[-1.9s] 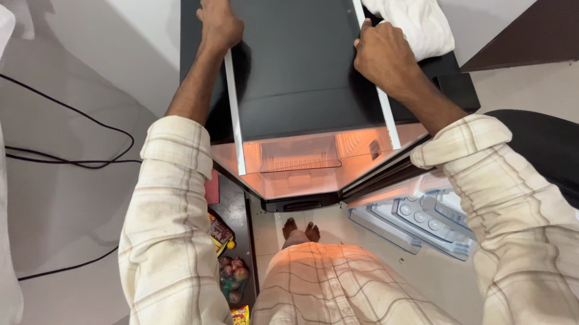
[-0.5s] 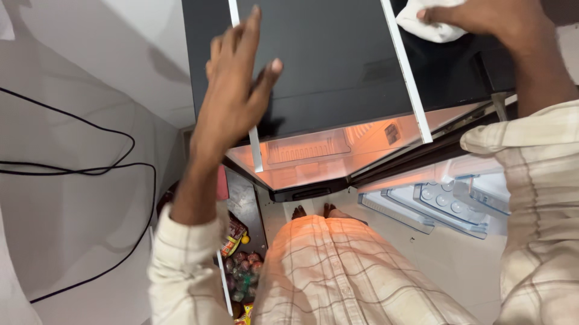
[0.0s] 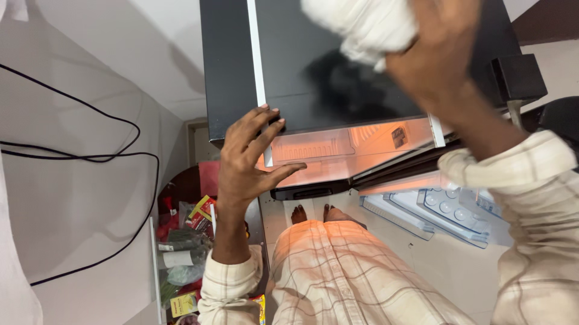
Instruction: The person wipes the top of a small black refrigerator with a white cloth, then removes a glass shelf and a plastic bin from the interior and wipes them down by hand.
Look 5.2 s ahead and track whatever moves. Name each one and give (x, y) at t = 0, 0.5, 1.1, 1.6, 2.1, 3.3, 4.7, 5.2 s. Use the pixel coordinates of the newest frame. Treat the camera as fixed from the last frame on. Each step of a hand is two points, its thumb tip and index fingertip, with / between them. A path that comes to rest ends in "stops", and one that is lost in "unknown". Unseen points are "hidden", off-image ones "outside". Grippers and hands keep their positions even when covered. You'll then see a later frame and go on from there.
white cloth: (364, 27) (296, 65) (296, 121) (356, 83) (307, 80) outside outside outside
glass shelf with white edge trim: (339, 59) (344, 57) (341, 82) (340, 59) (343, 33) (331, 47) (334, 45) (336, 41)
left hand: (302, 165)/(282, 126) (276, 139)/(271, 129) (264, 145)/(260, 141) (287, 140)/(275, 145) (299, 132)/(298, 124) (330, 140)/(313, 106) (358, 121)/(340, 99) (357, 121)/(342, 98)
right hand: (376, 42)/(401, 5) (296, 92)/(303, 48) (303, 160)/(290, 134) (362, 124)/(343, 108) (325, 106)/(289, 90) (310, 15)/outside (336, 27)/(319, 4) unknown

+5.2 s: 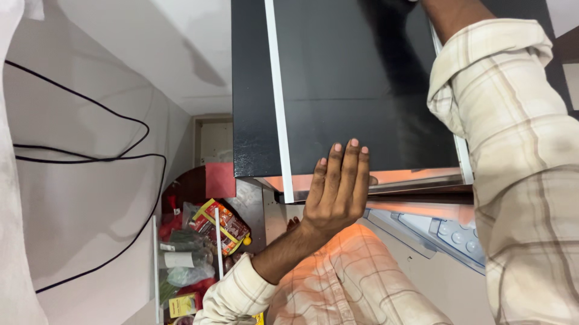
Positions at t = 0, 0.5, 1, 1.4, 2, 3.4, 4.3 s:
white cloth: (361, 35) (360, 32) (424, 135) (466, 152) (426, 101) (323, 102) (345, 101)
glass shelf with white edge trim: (360, 86) (353, 94) (356, 105) (358, 103) (353, 104) (347, 77) (358, 79)
left hand: (377, 174)/(362, 147) (371, 161)/(354, 140) (359, 158)/(351, 139) (352, 161)/(353, 141) (373, 169)/(355, 142) (352, 176)/(362, 155) (377, 181)/(372, 160)

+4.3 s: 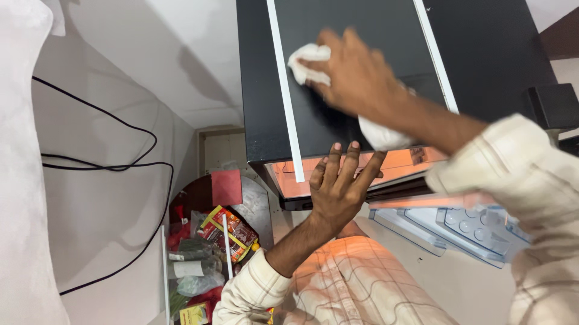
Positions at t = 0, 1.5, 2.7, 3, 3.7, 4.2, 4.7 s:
white cloth: (348, 97) (333, 42) (409, 176) (508, 181) (420, 96) (406, 12) outside
glass shelf with white edge trim: (360, 77) (351, 68) (372, 78) (367, 81) (342, 73) (339, 58) (351, 62)
left hand: (381, 169)/(376, 150) (380, 167)/(374, 144) (359, 169)/(367, 161) (366, 162)/(364, 151) (388, 142)/(385, 126) (390, 147)/(386, 129) (397, 140)/(394, 126)
right hand: (313, 85)/(302, 64) (270, 13)/(271, 11) (381, 169)/(371, 147) (478, 139)/(479, 120) (380, 74)/(384, 52) outside outside

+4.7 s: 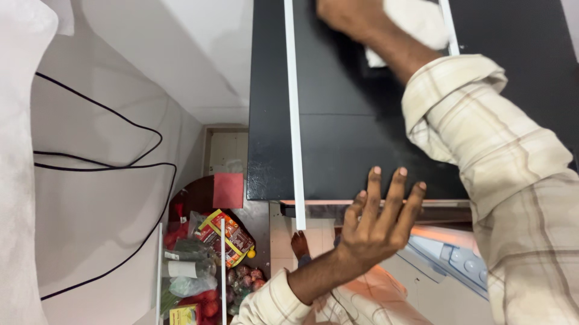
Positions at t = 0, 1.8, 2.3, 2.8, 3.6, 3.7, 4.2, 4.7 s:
white cloth: (412, 25) hidden (520, 103) (435, 115) (395, 109) (394, 112) (385, 146) (367, 146)
glass shelf with white edge trim: (375, 104) (370, 139) (377, 91) (324, 126) (354, 132) (356, 135) (377, 148) (383, 169)
left hand: (419, 197)/(418, 181) (508, 92)/(510, 111) (429, 131)/(416, 117) (330, 206)/(310, 188) (347, 215)/(340, 210) (350, 216)/(344, 211) (383, 225)/(364, 210) (302, 240)/(297, 247)

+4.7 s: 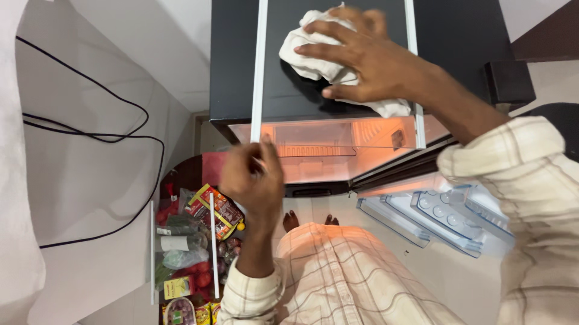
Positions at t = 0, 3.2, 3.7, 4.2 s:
white cloth: (326, 56) hidden (382, 87) (417, 132)
glass shelf with white edge trim: (337, 68) (334, 66) (339, 64) (353, 70)
left hand: (271, 136)/(268, 148) (369, 170)/(351, 93) (390, 151)/(360, 84) (394, 138)/(372, 66)

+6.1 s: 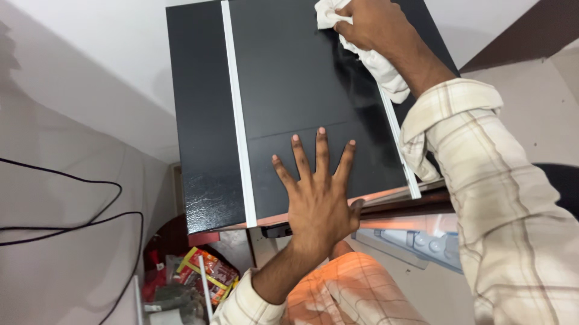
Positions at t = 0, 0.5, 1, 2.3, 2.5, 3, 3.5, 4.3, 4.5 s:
white cloth: (369, 54) (369, 32) (384, 77) (489, 232) (391, 167) (377, 168) (381, 179) (321, 202) (327, 200)
glass shelf with white edge trim: (308, 99) (311, 97) (323, 112) (343, 143) (338, 137) (326, 128) (321, 149) (332, 155) (331, 155)
left hand: (359, 203)/(351, 142) (360, 208)/(350, 145) (385, 210)/(361, 143) (373, 221)/(371, 155) (358, 204)/(372, 157) (350, 188)/(350, 158) (348, 241)/(358, 207) (281, 233)/(293, 207) (282, 231)/(295, 206)
right hand: (339, 28)/(343, 14) (335, 8)/outside (348, 62)/(349, 39) (474, 208)/(496, 152) (378, 223)/(396, 164) (373, 230)/(375, 181) (387, 228)/(380, 210) (307, 244)/(300, 242) (325, 239)/(311, 238)

